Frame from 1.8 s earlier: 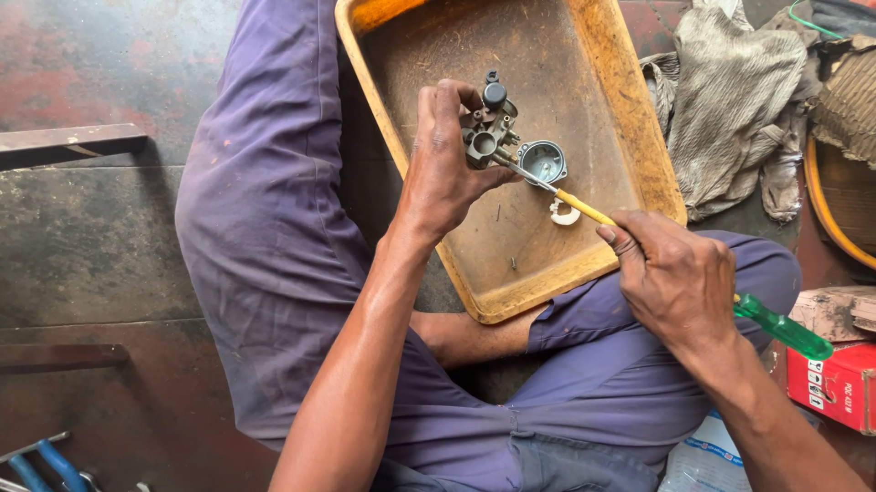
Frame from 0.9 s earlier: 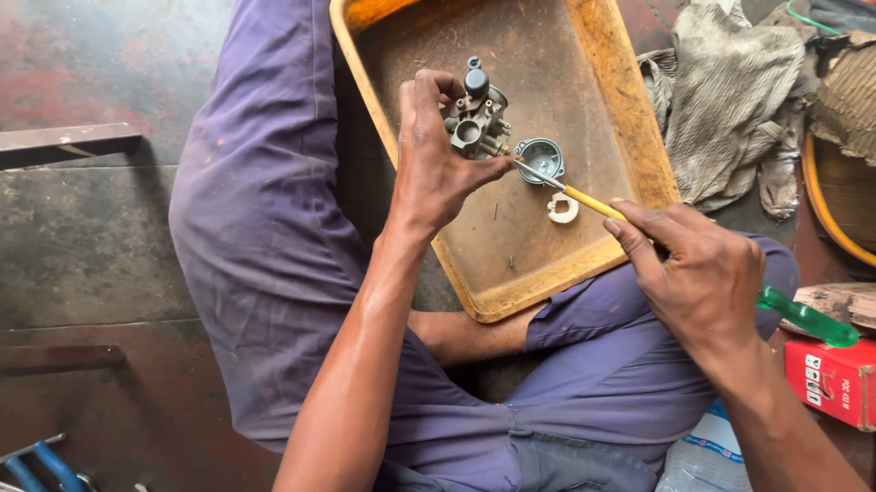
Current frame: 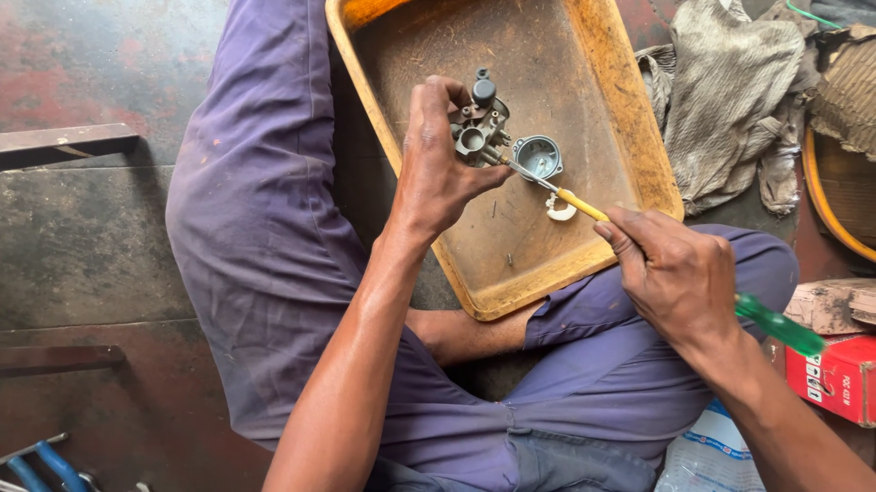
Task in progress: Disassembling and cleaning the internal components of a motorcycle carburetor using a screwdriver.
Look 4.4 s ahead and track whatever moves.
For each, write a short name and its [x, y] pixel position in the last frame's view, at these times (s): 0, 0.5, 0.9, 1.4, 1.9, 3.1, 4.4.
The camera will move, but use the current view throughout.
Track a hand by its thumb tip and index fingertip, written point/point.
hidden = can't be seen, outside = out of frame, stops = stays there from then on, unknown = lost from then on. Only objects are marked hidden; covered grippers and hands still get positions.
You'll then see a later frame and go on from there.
grey metal carburetor body: [479, 126] [485, 132] [480, 132] [477, 128] [467, 125] [465, 116] [463, 110]
long yellow screwdriver with green handle: [657, 251] [646, 250] [642, 259] [627, 258] [611, 270] [654, 257] [600, 278]
left hand: [515, 170]/[471, 102] [507, 169]/[473, 105] [506, 171]/[471, 108] [500, 169]/[470, 101] [497, 156]/[460, 91] [506, 156]/[452, 82] [504, 137]/[451, 86]
right hand: [601, 226]/[609, 212] [676, 286]/[705, 239] [698, 320]/[694, 277] [666, 297]/[698, 320] [655, 306]/[669, 325] [706, 301]/[707, 276] [636, 320]/[655, 340]

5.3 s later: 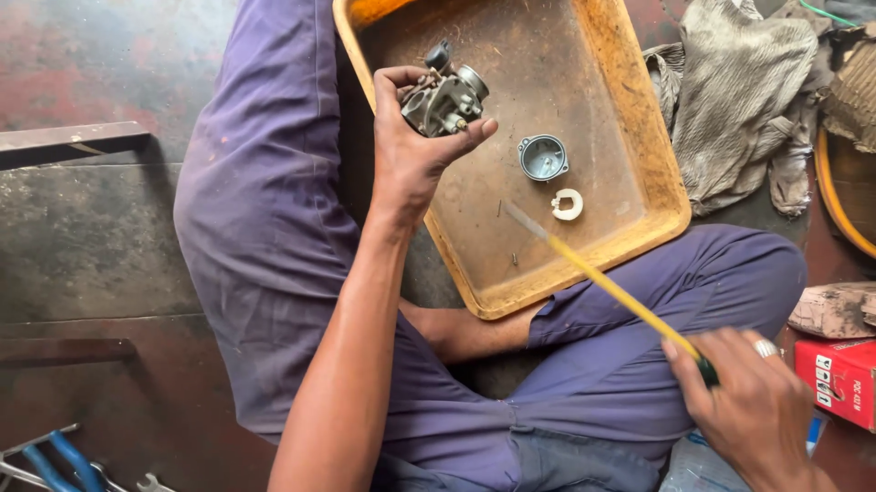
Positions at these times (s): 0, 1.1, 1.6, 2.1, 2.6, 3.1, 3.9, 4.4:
grey metal carburetor body: [443, 100] [469, 132] [470, 154] [484, 200] [504, 237] [510, 224] [503, 226] [499, 227]
long yellow screwdriver with green handle: [637, 309] [630, 368] stops
white plastic carburetor float: [567, 205] [567, 205] [567, 205] [567, 205] [551, 216] [550, 170] [545, 179] [542, 179]
left hand: [494, 127]/[429, 80] [456, 89]/[452, 107] [464, 95]/[471, 120] [509, 136]/[503, 164] [531, 206]/[522, 203] [546, 184]/[539, 173] [549, 180]/[557, 175] [545, 181]/[553, 179]
right hand: [670, 347]/[694, 349] [556, 218]/[574, 185] [556, 182]/[565, 176] [587, 187]/[593, 185] [569, 215]/[572, 206] [575, 175]/[580, 172] [589, 182]/[584, 174] [590, 200]/[579, 185]

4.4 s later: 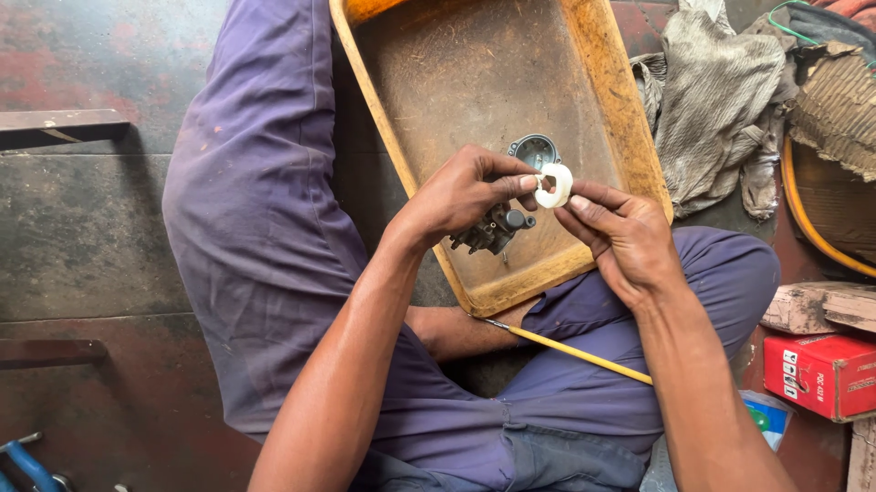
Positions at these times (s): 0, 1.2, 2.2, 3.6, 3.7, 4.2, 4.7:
grey metal carburetor body: [490, 228] [493, 230] [494, 227] [491, 213] [497, 194] [508, 159] [506, 154]
white plastic carburetor float: [553, 184] [555, 191] [551, 192] [563, 181] [575, 176] [539, 155] [529, 150]
left hand: [537, 184]/[544, 182] [539, 186]/[545, 185] [539, 183]/[544, 180] [525, 152]/[523, 180] [512, 129]/[523, 163] [493, 132]/[503, 145] [493, 133]/[489, 115]
right hand: [579, 203]/[568, 188] [565, 191]/[580, 172] [556, 191]/[589, 179] [548, 203]/[571, 169] [560, 197]/[589, 167] [525, 181]/[558, 152] [516, 170]/[549, 146]

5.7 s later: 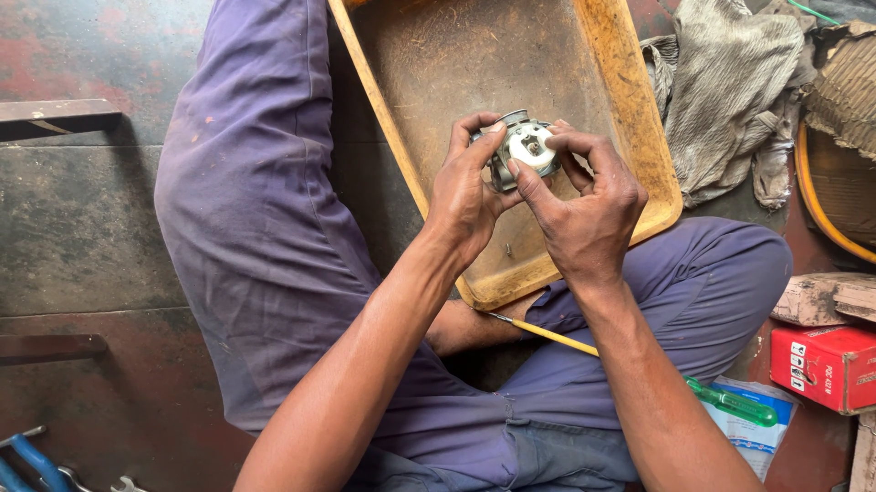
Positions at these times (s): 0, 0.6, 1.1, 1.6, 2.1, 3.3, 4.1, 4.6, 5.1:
grey metal carburetor body: [509, 149] [509, 149] [503, 151] [504, 151] [505, 156] [502, 149] [497, 145] [487, 134] [487, 151]
white plastic carburetor float: [531, 146] [529, 148] [527, 151] [526, 156] [529, 158] [525, 152] [523, 146] [564, 160] [566, 159]
left hand: [495, 126]/[497, 118] [495, 128]/[495, 119] [498, 128]/[489, 119] [510, 133]/[490, 118] [509, 139]/[490, 124] [509, 134]/[487, 118] [500, 123]/[483, 113] [500, 120]/[481, 105] [504, 121]/[479, 116]
right hand: [518, 165]/[549, 140] [514, 170]/[545, 143] [516, 171]/[543, 132] [515, 175]/[537, 133] [523, 180]/[535, 135] [516, 166]/[535, 134] [513, 160]/[535, 125] [522, 146]/[528, 136] [571, 126]/[562, 127]

